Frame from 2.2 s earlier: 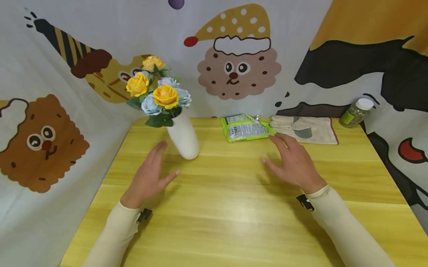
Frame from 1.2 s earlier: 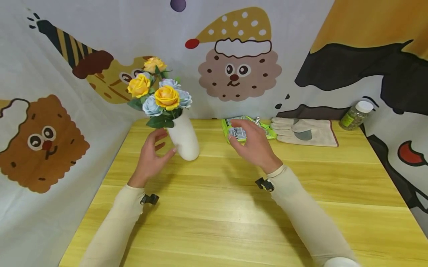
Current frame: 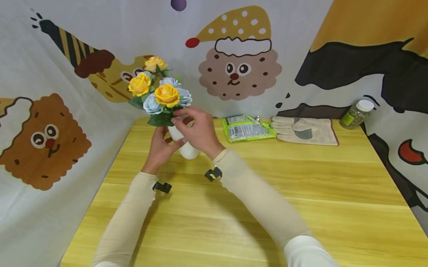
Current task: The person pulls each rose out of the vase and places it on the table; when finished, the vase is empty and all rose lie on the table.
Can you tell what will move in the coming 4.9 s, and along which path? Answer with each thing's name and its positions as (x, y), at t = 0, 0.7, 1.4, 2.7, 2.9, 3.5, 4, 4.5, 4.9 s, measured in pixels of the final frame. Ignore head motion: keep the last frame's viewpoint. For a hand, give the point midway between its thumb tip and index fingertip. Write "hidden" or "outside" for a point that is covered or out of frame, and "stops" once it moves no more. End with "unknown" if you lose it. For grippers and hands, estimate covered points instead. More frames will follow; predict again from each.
yellow rose: (167, 96) (168, 93) (192, 75) (258, 94) (242, 104) (214, 134) (207, 149) (207, 152) (205, 152)
right hand: (174, 118) (175, 110) (183, 91) (237, 112) (229, 123) (210, 152) (207, 165) (207, 169) (211, 160)

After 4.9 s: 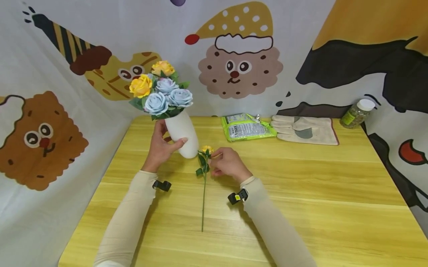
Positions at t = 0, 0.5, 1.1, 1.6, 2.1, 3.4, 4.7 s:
light blue rose: (181, 98) (181, 98) (181, 98) (179, 95) (182, 88) (260, 78) (260, 111)
right hand: (210, 160) (203, 143) (186, 115) (180, 108) (180, 100) (237, 83) (250, 122)

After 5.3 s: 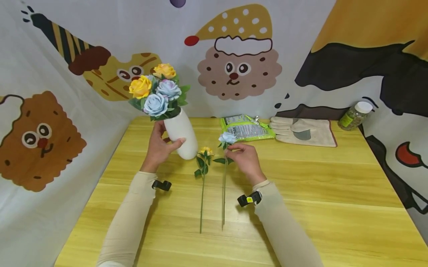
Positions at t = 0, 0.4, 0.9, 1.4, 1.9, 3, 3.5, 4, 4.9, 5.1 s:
light blue rose: (227, 139) (221, 149) stops
light blue rose: (169, 90) (169, 90) (169, 90) (169, 90) (169, 90) (169, 93) (175, 83) (198, 67) (267, 74) (280, 80)
right hand: (227, 150) (222, 161) (220, 164) (220, 156) (206, 135) (173, 111) (176, 100) (189, 83) (243, 81) (255, 85)

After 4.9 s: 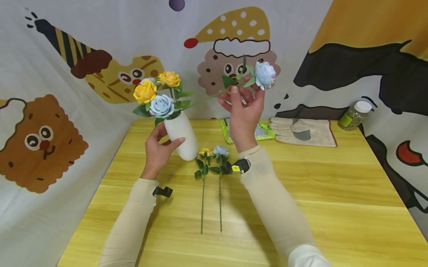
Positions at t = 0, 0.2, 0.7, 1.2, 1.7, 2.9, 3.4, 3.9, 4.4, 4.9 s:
light blue rose: (264, 75) (278, 81) (290, 96) (270, 105) (247, 128) (236, 151) stops
right hand: (241, 82) (253, 86) (267, 101) (256, 119) (244, 144) (238, 167) (235, 157) (220, 143) (199, 131) (172, 121)

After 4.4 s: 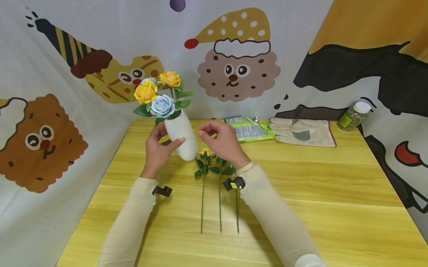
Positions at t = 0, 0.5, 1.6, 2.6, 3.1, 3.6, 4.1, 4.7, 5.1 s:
light blue rose: (163, 107) (163, 107) (184, 86) (277, 66) (293, 78) (277, 97) (259, 122) (254, 147) (253, 151)
right hand: (199, 132) (173, 121) (182, 100) (253, 79) (272, 90) (270, 114) (261, 137) (258, 160) (257, 164)

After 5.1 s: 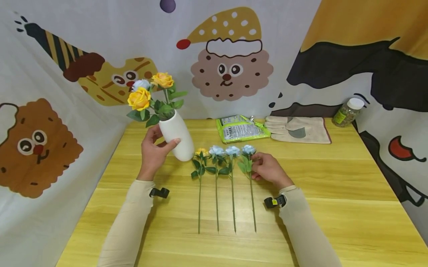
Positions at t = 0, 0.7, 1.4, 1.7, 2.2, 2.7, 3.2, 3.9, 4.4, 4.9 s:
yellow rose: (139, 99) (139, 99) (139, 99) (139, 99) (139, 99) (139, 99) (143, 96) (191, 56) (243, 49) (279, 74)
right hand: (253, 163) (258, 158) (231, 141) (207, 133) (175, 120) (157, 114) (158, 112) (183, 83) (219, 74) (248, 95)

